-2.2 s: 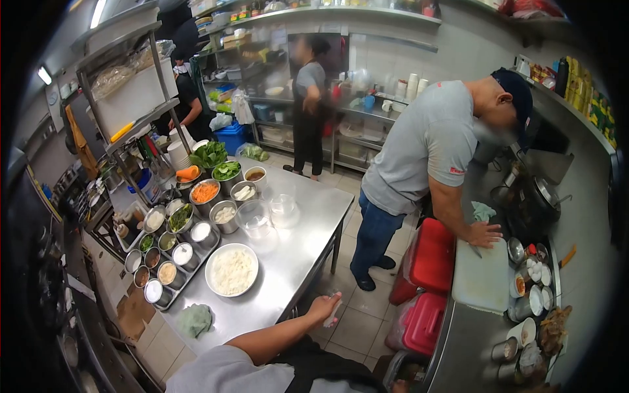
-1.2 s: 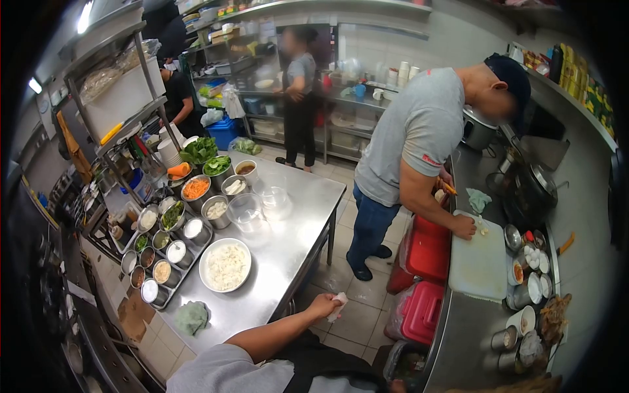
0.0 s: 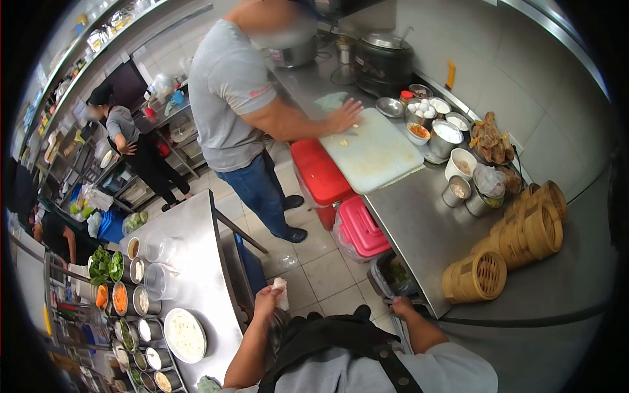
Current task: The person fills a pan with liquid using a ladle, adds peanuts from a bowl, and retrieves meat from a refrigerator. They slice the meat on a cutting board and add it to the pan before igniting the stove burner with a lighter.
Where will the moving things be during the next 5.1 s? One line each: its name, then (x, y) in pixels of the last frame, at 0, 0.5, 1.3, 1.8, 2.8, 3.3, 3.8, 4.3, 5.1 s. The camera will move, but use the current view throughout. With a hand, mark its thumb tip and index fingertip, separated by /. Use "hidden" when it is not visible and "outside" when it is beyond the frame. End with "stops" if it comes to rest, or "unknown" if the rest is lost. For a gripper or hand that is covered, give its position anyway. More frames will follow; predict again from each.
raw pale pink meat: (281, 293) (281, 294) (261, 293) (234, 324) (245, 386) outside outside hidden outside
green cleaning cloth: (208, 386) (208, 386) (208, 386) (208, 386) (208, 386) (208, 386) outside outside outside
left hand: (280, 286)/(283, 286) (281, 288)/(284, 287) (262, 296)/(264, 297) (236, 330)/(239, 329) (249, 390)/(247, 385) outside outside unknown
right hand: (390, 305)/(394, 303) (390, 303)/(393, 303) (377, 297)/(379, 291) (334, 292)/(334, 286) (336, 307)/(330, 301) outside outside outside outside

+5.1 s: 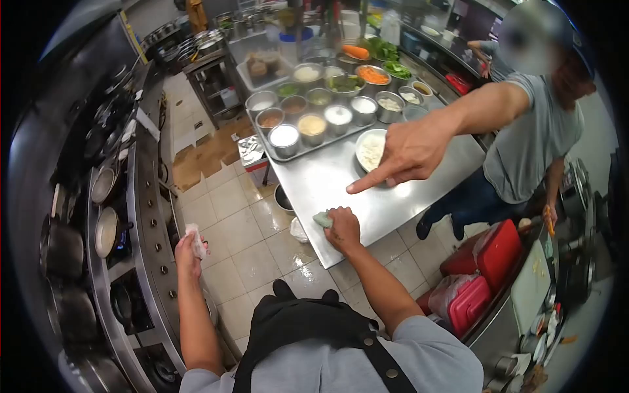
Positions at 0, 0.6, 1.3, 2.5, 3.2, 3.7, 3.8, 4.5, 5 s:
raw pale pink meat: (198, 243) (252, 216) (354, 260) (501, 243) (539, 284) (536, 295) (537, 299) (538, 304) (538, 304)
green cleaning cloth: (324, 219) (337, 217) (346, 230) hidden hidden hidden hidden hidden hidden
chef's knife with yellow-orange handle: hidden hidden (566, 340) (566, 340) (566, 340) (569, 341) (569, 341) (584, 314) (533, 338)
left hand: (192, 230)/(196, 229) (256, 204)/(259, 208) (363, 261)/(362, 261) (506, 241)/(504, 242) (541, 287)/(538, 288) (538, 297)/(535, 295) (538, 300)/(536, 298) (539, 305)/(539, 303) (540, 300)/(543, 299)
right hand: (327, 223)/(330, 215) (329, 230)/(340, 212) (383, 339)/(391, 340) (505, 292)/(503, 292) (573, 334)/(572, 330) (570, 343)/(573, 338) (570, 343)/(573, 340) unknown

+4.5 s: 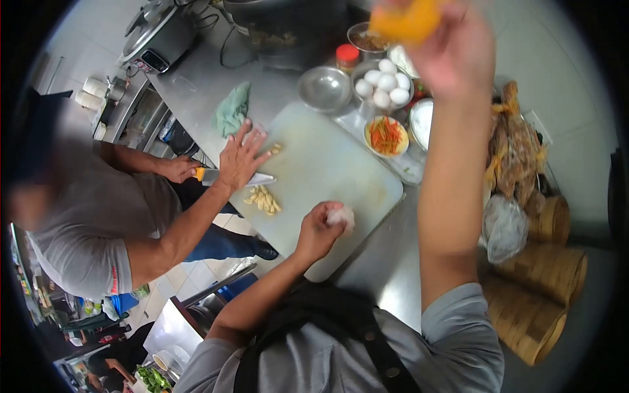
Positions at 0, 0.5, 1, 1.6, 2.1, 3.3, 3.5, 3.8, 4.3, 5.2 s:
raw pale pink meat: (341, 217) (342, 208) (345, 214) (341, 207) (343, 203) (344, 201) (345, 198) (344, 197) (335, 204) (336, 230)
chef's knife with yellow-orange handle: (405, 22) (421, 230) (356, 222) (357, 206) (350, 221) (334, 219) (332, 209) (333, 211) (354, 225) (357, 244)
left hand: (343, 220)/(340, 206) (332, 204)/(330, 189) (337, 205)/(339, 196) (335, 201)/(337, 193) (332, 198)/(331, 192) (323, 210)/(324, 204) (323, 204)/(324, 199) (324, 206)/(324, 201) (328, 206)/(328, 193) (335, 231)/(333, 220)
right hand: (444, 2)/outside (403, 270)/(410, 257) (364, 254)/(372, 253) (360, 224)/(365, 224) (353, 248)/(361, 248) (333, 251)/(336, 250) (332, 242)/(336, 240) (334, 239)/(339, 240) (354, 246)/(359, 246) (366, 277)/(370, 275)

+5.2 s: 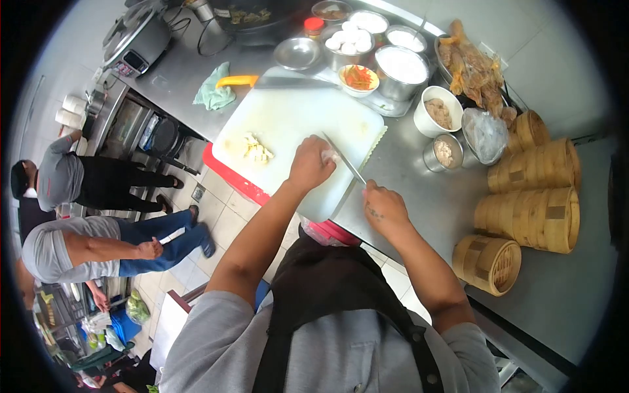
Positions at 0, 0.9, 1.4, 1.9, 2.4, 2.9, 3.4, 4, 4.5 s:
chef's knife with yellow-orange handle: (353, 170) (337, 157) (334, 160) (333, 173) (331, 166) (326, 173) (330, 170) (318, 177) (340, 169)
left hand: (329, 156)/(326, 145) (323, 161)/(321, 153) (322, 164)/(322, 155) (317, 168)/(317, 159) (314, 169)/(312, 162) (310, 170)/(308, 162) (310, 176)/(308, 165) (309, 179)/(309, 171) (325, 164)/(322, 155)
right hand: (370, 192)/(373, 192) (352, 171)/(359, 172) (345, 169)/(351, 171) (344, 188)/(351, 188) (338, 173)/(347, 176) (341, 187)/(350, 188) (337, 178)/(345, 179) (331, 195)/(339, 196) (353, 182)/(360, 183)

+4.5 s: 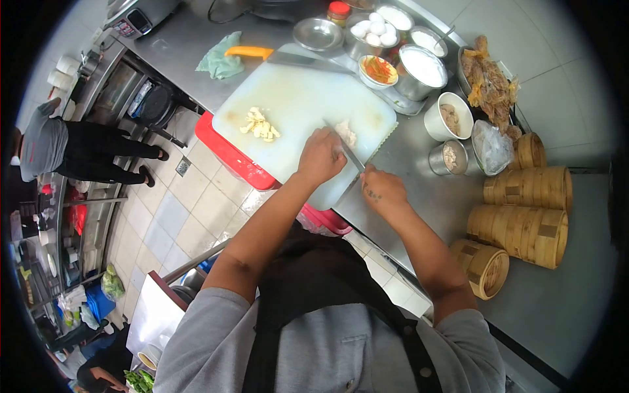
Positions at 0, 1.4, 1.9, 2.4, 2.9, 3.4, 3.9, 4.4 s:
raw pale pink meat: (344, 136) (318, 167) (291, 190) (291, 200) (236, 304) (214, 365) outside outside
chef's knife with yellow-orange handle: (354, 159) (332, 168) (310, 204) (314, 220) (353, 140) hidden hidden hidden
left hand: (339, 151)/(337, 142) (307, 180)/(278, 167) (269, 198)/(265, 174) (267, 210)/(266, 195) (211, 309)/(216, 298) (200, 384)/(197, 381) outside outside
right hand: (366, 174)/(372, 176) (353, 180)/(359, 182) (325, 220)/(333, 220) (322, 235)/(330, 235) (362, 167)/(367, 149) (244, 275)/(245, 268) (274, 389)/(272, 384) outside

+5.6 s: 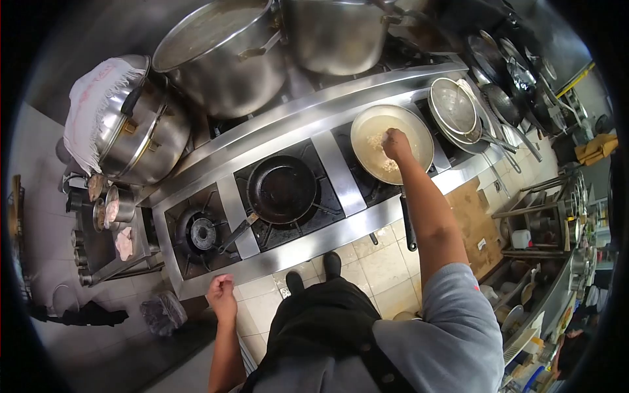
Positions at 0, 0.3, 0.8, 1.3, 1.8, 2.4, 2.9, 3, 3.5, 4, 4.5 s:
yellow long-nozzle stove lighter: hidden hidden hidden hidden hidden (514, 386) (416, 293) (374, 275) (330, 238) (325, 237) (322, 237)
left hand: (228, 275)/(231, 276) (225, 274)/(227, 275) (205, 270)/(204, 259) (375, 341)/(380, 330) (410, 316)/(409, 313) (343, 302)/(337, 299) (306, 258)/(311, 258) (308, 255)/(313, 252) (306, 249)/(310, 245) (313, 246)/(316, 243) (306, 251)/(315, 249)
right hand: (384, 138)/(386, 133) (395, 140)/(397, 136) (532, 130)/(526, 126) (482, 350)/(483, 347) unknown

